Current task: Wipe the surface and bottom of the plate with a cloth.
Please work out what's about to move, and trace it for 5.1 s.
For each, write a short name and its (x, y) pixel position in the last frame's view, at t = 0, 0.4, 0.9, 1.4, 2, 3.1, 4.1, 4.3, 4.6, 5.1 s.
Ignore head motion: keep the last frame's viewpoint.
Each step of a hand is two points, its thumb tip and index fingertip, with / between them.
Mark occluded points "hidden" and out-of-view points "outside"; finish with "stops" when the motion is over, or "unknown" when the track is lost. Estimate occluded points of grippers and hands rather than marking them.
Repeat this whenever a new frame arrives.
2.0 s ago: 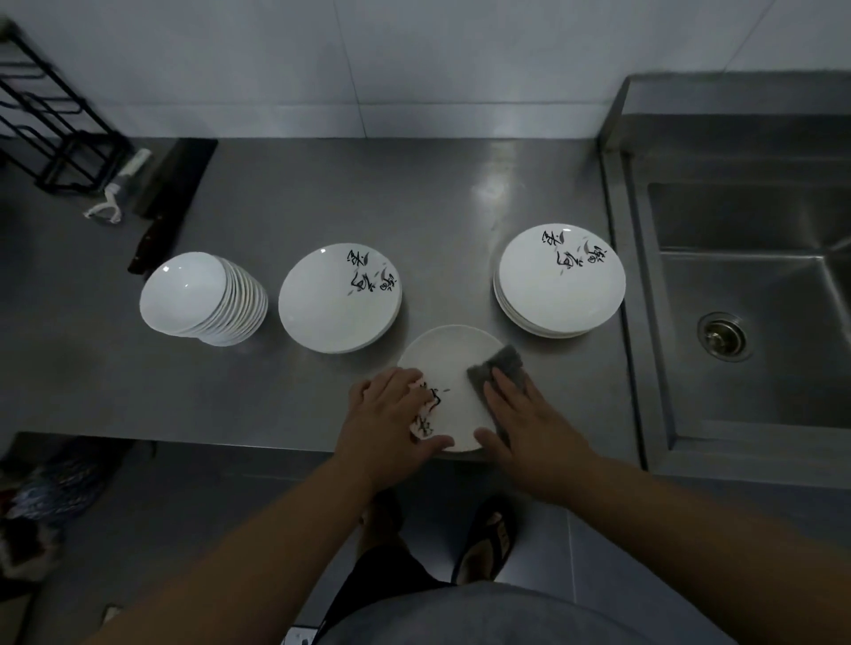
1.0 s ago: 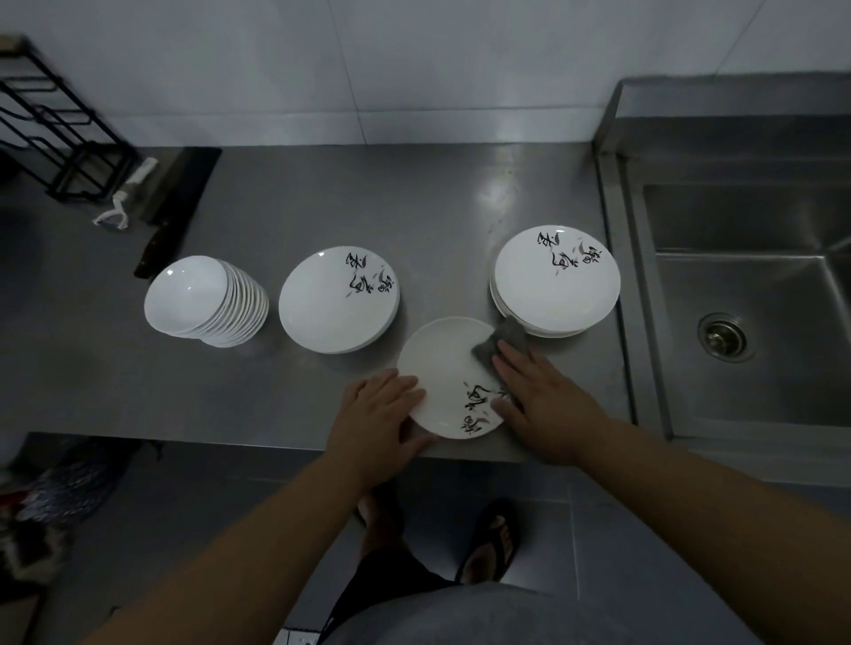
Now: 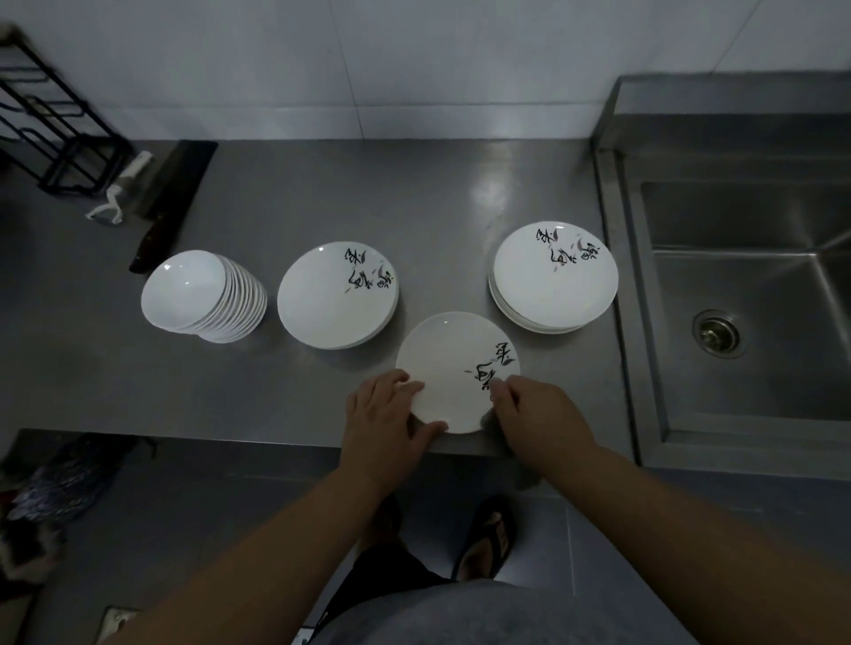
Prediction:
gray cloth: (514, 390) (527, 430) (556, 327) (690, 66) (529, 24) (428, 69) outside outside outside outside
white plate with black calligraphy: (457, 371) (458, 371) (477, 232) (513, 168) (519, 138) (334, 19) outside outside outside outside
left hand: (440, 423)/(416, 386) (434, 376)/(401, 358) (399, 196)/(392, 194) (433, 171)/(427, 118) (445, 139)/(436, 85) (215, 17)/outside outside outside outside outside
right hand: (493, 383)/(509, 412) (494, 366)/(514, 369) (556, 197)/(563, 211) (731, 30)/outside (469, 256)/(489, 71) (373, 122)/outside outside outside (329, 6)/outside outside

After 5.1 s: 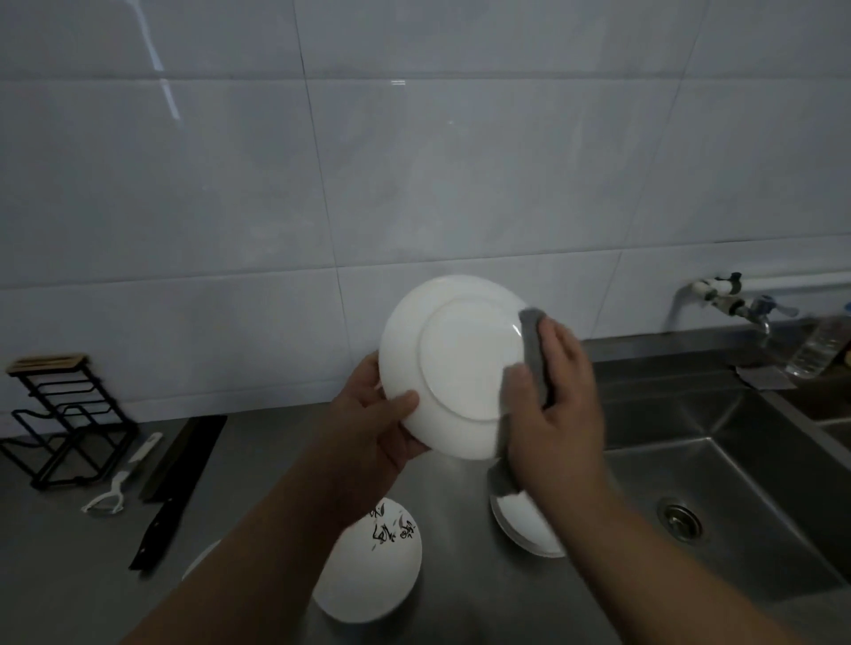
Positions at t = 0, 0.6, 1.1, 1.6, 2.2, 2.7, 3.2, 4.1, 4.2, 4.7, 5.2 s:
gray cloth: (531, 362) (516, 367) (525, 309) (508, 344) (507, 324) (505, 373) (581, 469) (639, 496) (631, 494) (597, 470) (587, 473)
white plate with black calligraphy: (461, 367) (454, 371) (472, 372) (441, 369) (450, 376) (442, 383) (499, 425) (571, 471) (570, 481) (559, 493) (551, 494)
left hand: (420, 383)/(418, 347) (405, 378)/(409, 356) (402, 366)/(422, 340) (394, 386)/(396, 349) (400, 385)/(405, 350) (417, 409)/(414, 370) (452, 443)/(456, 406) (515, 470)/(507, 468) (516, 471)/(523, 477) (531, 498)/(510, 487) (530, 506)/(499, 486)
right hand: (512, 364)/(537, 316) (504, 380)/(532, 317) (546, 318)/(527, 297) (509, 362)/(532, 312) (531, 321)/(512, 301) (489, 387)/(526, 345) (585, 391)/(566, 421) (631, 457)/(618, 479) (618, 466)/(610, 472) (600, 488)/(586, 467) (586, 488)/(574, 465)

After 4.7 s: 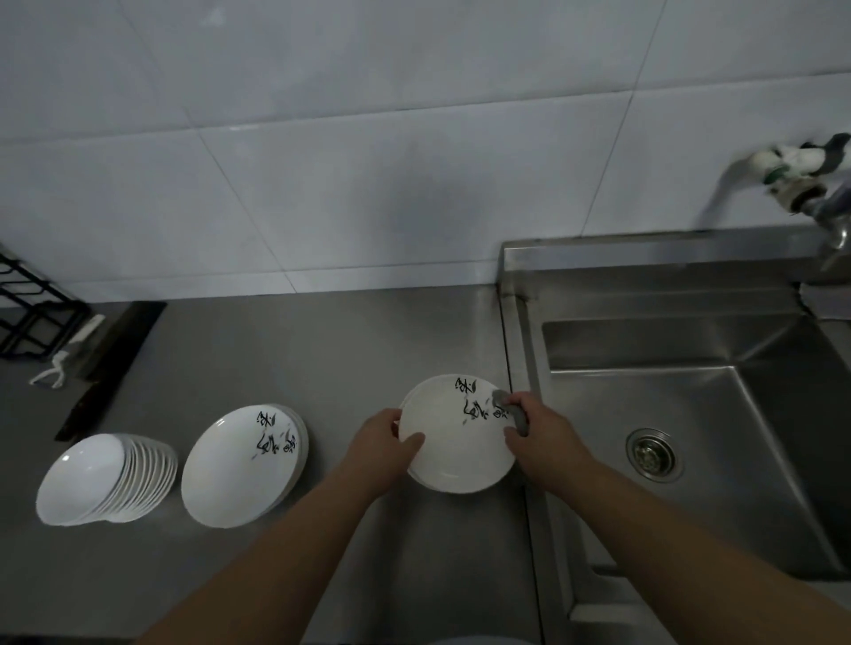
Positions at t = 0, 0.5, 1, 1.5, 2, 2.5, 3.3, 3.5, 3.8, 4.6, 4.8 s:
gray cloth: (513, 412) (502, 413) (422, 435) (299, 468) (307, 499) (380, 537) (411, 551) (348, 526) (347, 513) (339, 551) (377, 513)
white plate with black calligraphy: (241, 465) (241, 465) (241, 465) (230, 468) (240, 470) (301, 513) (336, 546) (333, 548) (340, 543) stops
left hand: (421, 435)/(408, 417) (421, 441)/(400, 413) (324, 459)/(306, 420) (199, 502)/(186, 482) (204, 506)/(198, 478) (263, 557)/(256, 495) (307, 586)/(301, 516) (305, 580)/(292, 511) (315, 579)/(301, 512) stops
right hand: (509, 433)/(502, 406) (494, 431)/(493, 401) (397, 444)/(414, 430) (270, 475)/(298, 445) (292, 486)/(310, 451) (353, 549)/(381, 501) (388, 548)/(412, 518) (339, 562)/(372, 500) (305, 580)/(355, 502) outside/(342, 568) (361, 593)/(394, 523)

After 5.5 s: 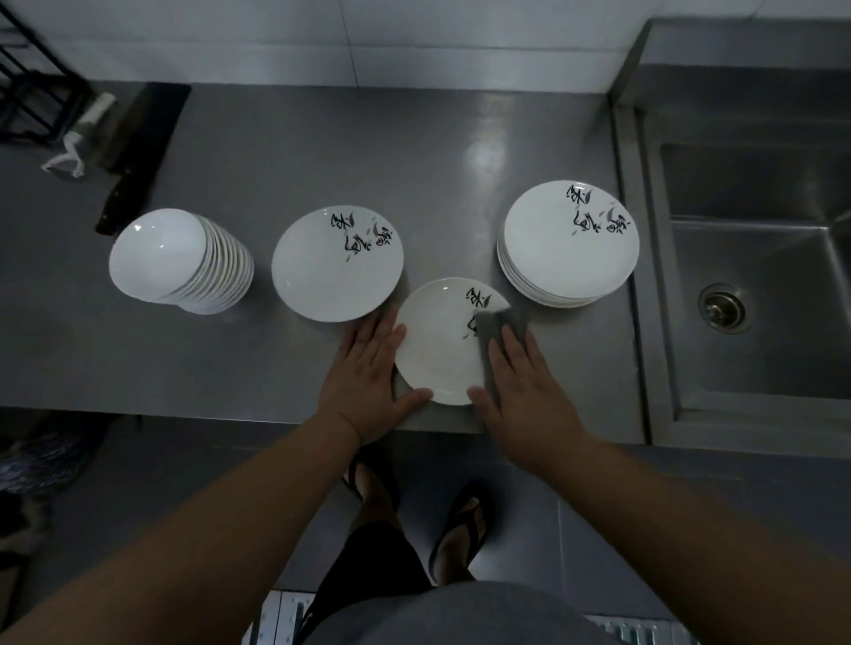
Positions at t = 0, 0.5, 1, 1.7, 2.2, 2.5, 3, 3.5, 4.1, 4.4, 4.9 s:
gray cloth: (500, 330) (502, 357) (501, 357) (505, 345) (506, 373) (500, 337) (533, 443) (513, 390) (606, 78) outside outside
white plate with black calligraphy: (456, 340) (459, 350) (454, 363) (460, 347) (467, 354) (456, 346) (459, 350) (462, 324) (418, 78) (389, 50) (351, 45)
left hand: (427, 387)/(400, 325) (438, 409)/(419, 387) (449, 427)/(426, 391) (452, 410)/(441, 391) (449, 414)/(433, 382) (447, 407)/(441, 387) (443, 393)/(410, 349) (441, 332)/(396, 315) (303, 45)/(334, 14) outside outside
right hand: (471, 388)/(494, 343) (464, 417)/(493, 366) (479, 411)/(494, 365) (473, 406)/(500, 358) (459, 436)/(492, 381) (487, 386)/(504, 354) (518, 366)/(538, 378) (531, 311)/(528, 332) (569, 46)/(591, 31) outside (306, 45)/outside

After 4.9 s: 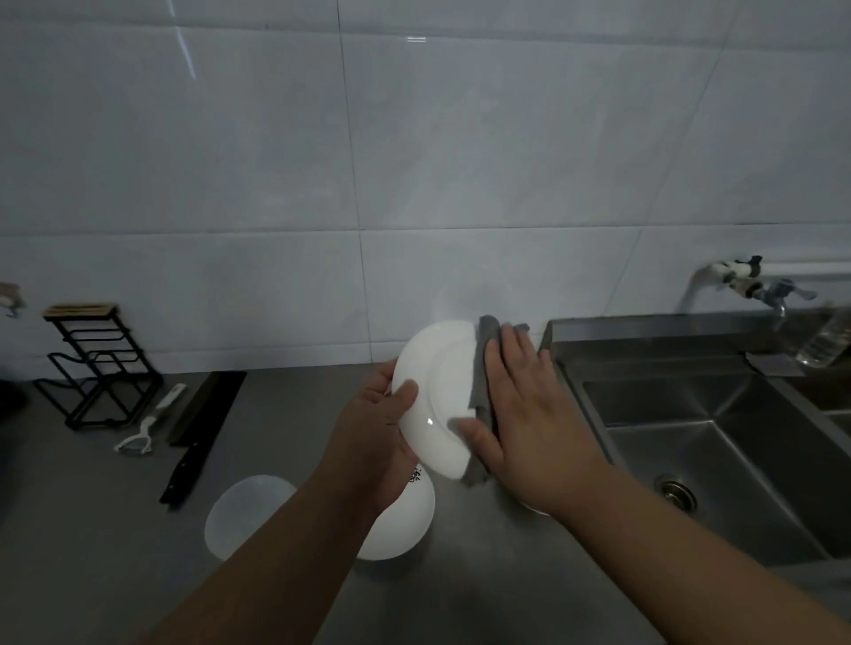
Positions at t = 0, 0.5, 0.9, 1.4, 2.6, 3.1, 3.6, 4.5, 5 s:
gray cloth: (485, 379) (561, 361) (604, 367) (649, 306) (615, 287) (643, 325) (628, 288) (620, 288) (613, 319)
white plate with black calligraphy: (455, 399) (504, 376) (549, 336) (593, 322) (591, 340) (590, 298) (594, 328) (589, 334) (566, 322)
left hand: (413, 384)/(421, 358) (454, 360)/(448, 336) (481, 331)/(474, 302) (540, 319)/(523, 294) (543, 328)/(538, 307) (534, 317)/(526, 288) (548, 318)/(536, 302) (538, 333)/(527, 311) (532, 335)/(515, 311)
right hand: (456, 414)/(492, 339) (554, 362)/(552, 307) (602, 377)/(606, 310) (650, 303)/(635, 265) (628, 301)/(613, 268) (622, 336)/(657, 274) (651, 289)/(627, 263) (649, 284)/(623, 269) (589, 366)/(585, 323)

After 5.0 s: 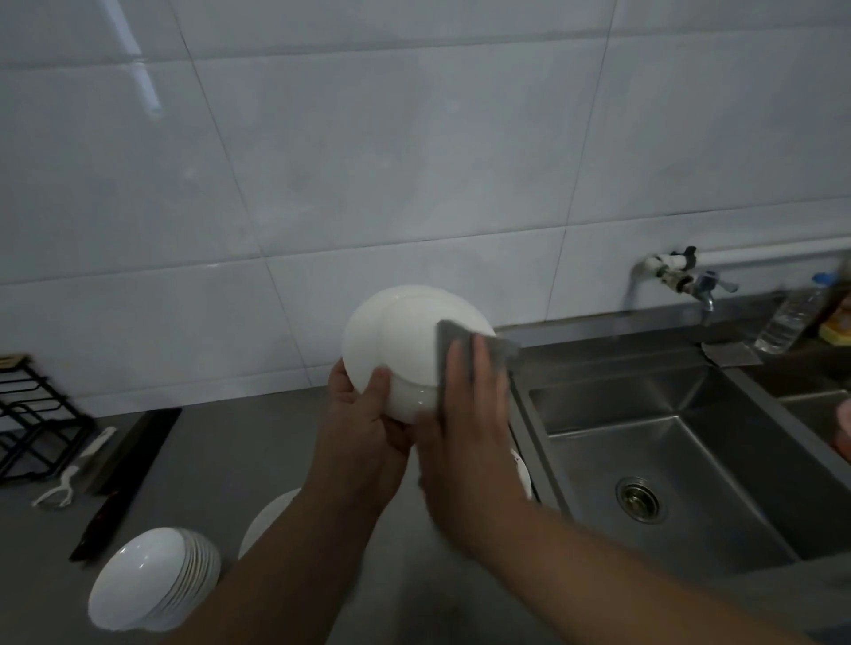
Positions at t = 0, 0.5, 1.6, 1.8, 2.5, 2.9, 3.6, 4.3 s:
gray cloth: (461, 348) (495, 455) (546, 461) (532, 456) (517, 457) (485, 457) (356, 538) (399, 560)
white plate with black calligraphy: (418, 354) (412, 434) (495, 481) (485, 475) (481, 476) stops
white plate with black calligraphy: (270, 524) (270, 524) (270, 524) (270, 524) (270, 524) (270, 524) (297, 542) (334, 551)
left hand: (384, 370)/(374, 344) (362, 432)/(373, 401) (459, 474)/(453, 471) (458, 478)/(444, 468) (462, 491)/(432, 473) (415, 491)/(387, 466) (259, 584)/(247, 572) (297, 580)/(282, 544)
right hand: (426, 406)/(442, 352) (490, 391)/(479, 422) (544, 480)/(538, 466) (527, 470)/(524, 456) (516, 475)/(514, 454) (477, 469)/(477, 450) (336, 541)/(352, 516) (380, 570)/(395, 539)

